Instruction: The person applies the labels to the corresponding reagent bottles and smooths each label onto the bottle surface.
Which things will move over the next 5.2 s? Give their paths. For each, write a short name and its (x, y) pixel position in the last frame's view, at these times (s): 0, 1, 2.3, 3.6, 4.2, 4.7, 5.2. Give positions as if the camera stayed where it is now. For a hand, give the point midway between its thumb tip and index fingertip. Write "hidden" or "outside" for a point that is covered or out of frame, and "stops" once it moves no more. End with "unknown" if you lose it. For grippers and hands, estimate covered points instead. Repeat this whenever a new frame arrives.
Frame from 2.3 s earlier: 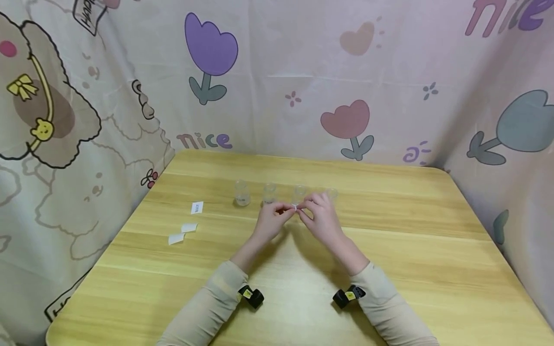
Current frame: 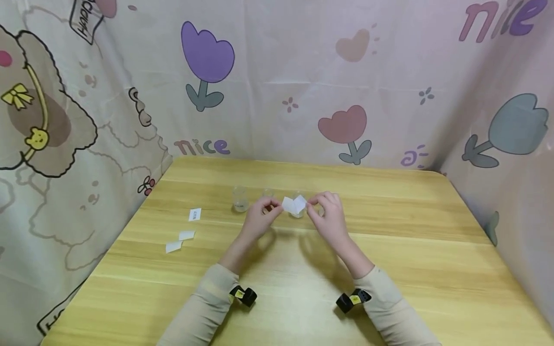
white printed label sticker: (299, 204) (310, 196) (316, 192) (318, 191) (316, 191) (312, 194) (309, 200)
blank white label backing paper: (288, 205) (244, 196) (189, 231) stops
left hand: (277, 210) (231, 195) (171, 231) (214, 203) (262, 189) (288, 192) (299, 197)
right hand: (303, 207) (315, 198) (321, 194) (323, 193) (320, 195) (317, 196) (310, 201)

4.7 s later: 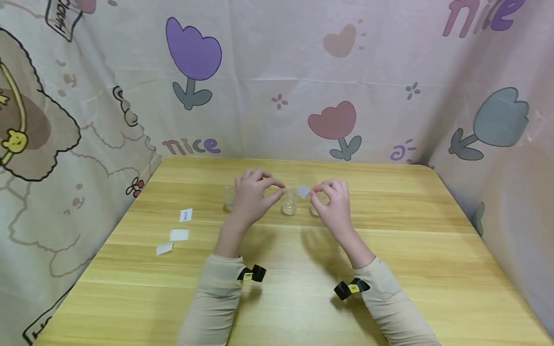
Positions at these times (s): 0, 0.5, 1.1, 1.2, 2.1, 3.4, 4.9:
white printed label sticker: (303, 191) (300, 197) (299, 199) (298, 199) hidden (303, 196) (292, 207)
left hand: (278, 190) (290, 195) (289, 197) (290, 197) (288, 197) (283, 191) (282, 208)
right hand: (308, 194) (300, 198) (301, 198) (301, 197) (301, 194) (307, 194) (294, 209)

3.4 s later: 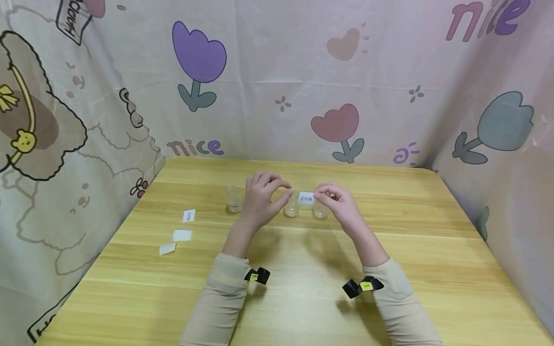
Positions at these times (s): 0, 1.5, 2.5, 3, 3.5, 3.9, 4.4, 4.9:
white printed label sticker: (306, 198) (295, 209) stops
left hand: (286, 192) (285, 210) stops
right hand: (310, 196) (296, 210) (293, 214) (292, 212) stops

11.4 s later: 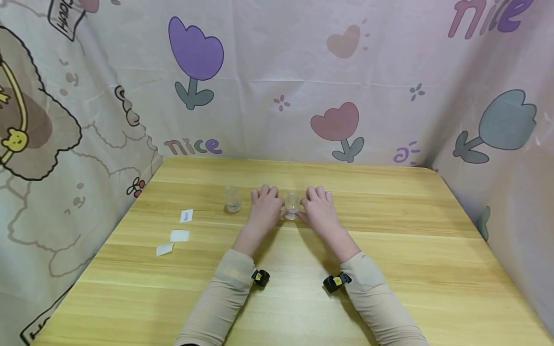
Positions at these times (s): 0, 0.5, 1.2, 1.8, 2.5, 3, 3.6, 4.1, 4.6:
left hand: (279, 212) (278, 208) (277, 203) (265, 197) (212, 197) (178, 201) (171, 206) (172, 209) (173, 210)
right hand: (295, 211) (295, 209) (297, 203) (302, 195) (278, 200) (243, 211) (209, 222) (195, 226) (188, 224)

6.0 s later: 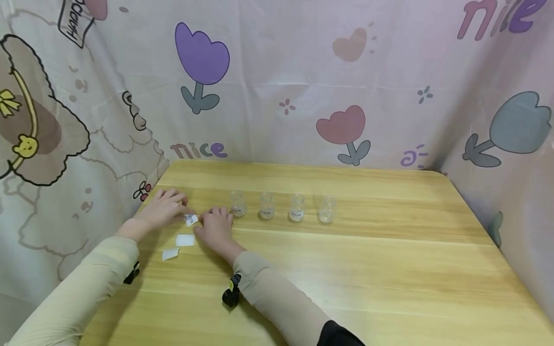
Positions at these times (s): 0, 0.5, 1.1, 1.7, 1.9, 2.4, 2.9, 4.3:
white printed label with backing: (191, 219) (192, 219) (191, 219) (190, 221) (189, 219) (197, 218) (212, 219) (263, 216)
left hand: (182, 218) (180, 220) (179, 220) (177, 222) (176, 220) (183, 219) (199, 222) (252, 218)
right hand: (189, 226) (187, 222) (186, 223) (185, 224) (185, 223) (194, 220) (209, 220) (262, 219)

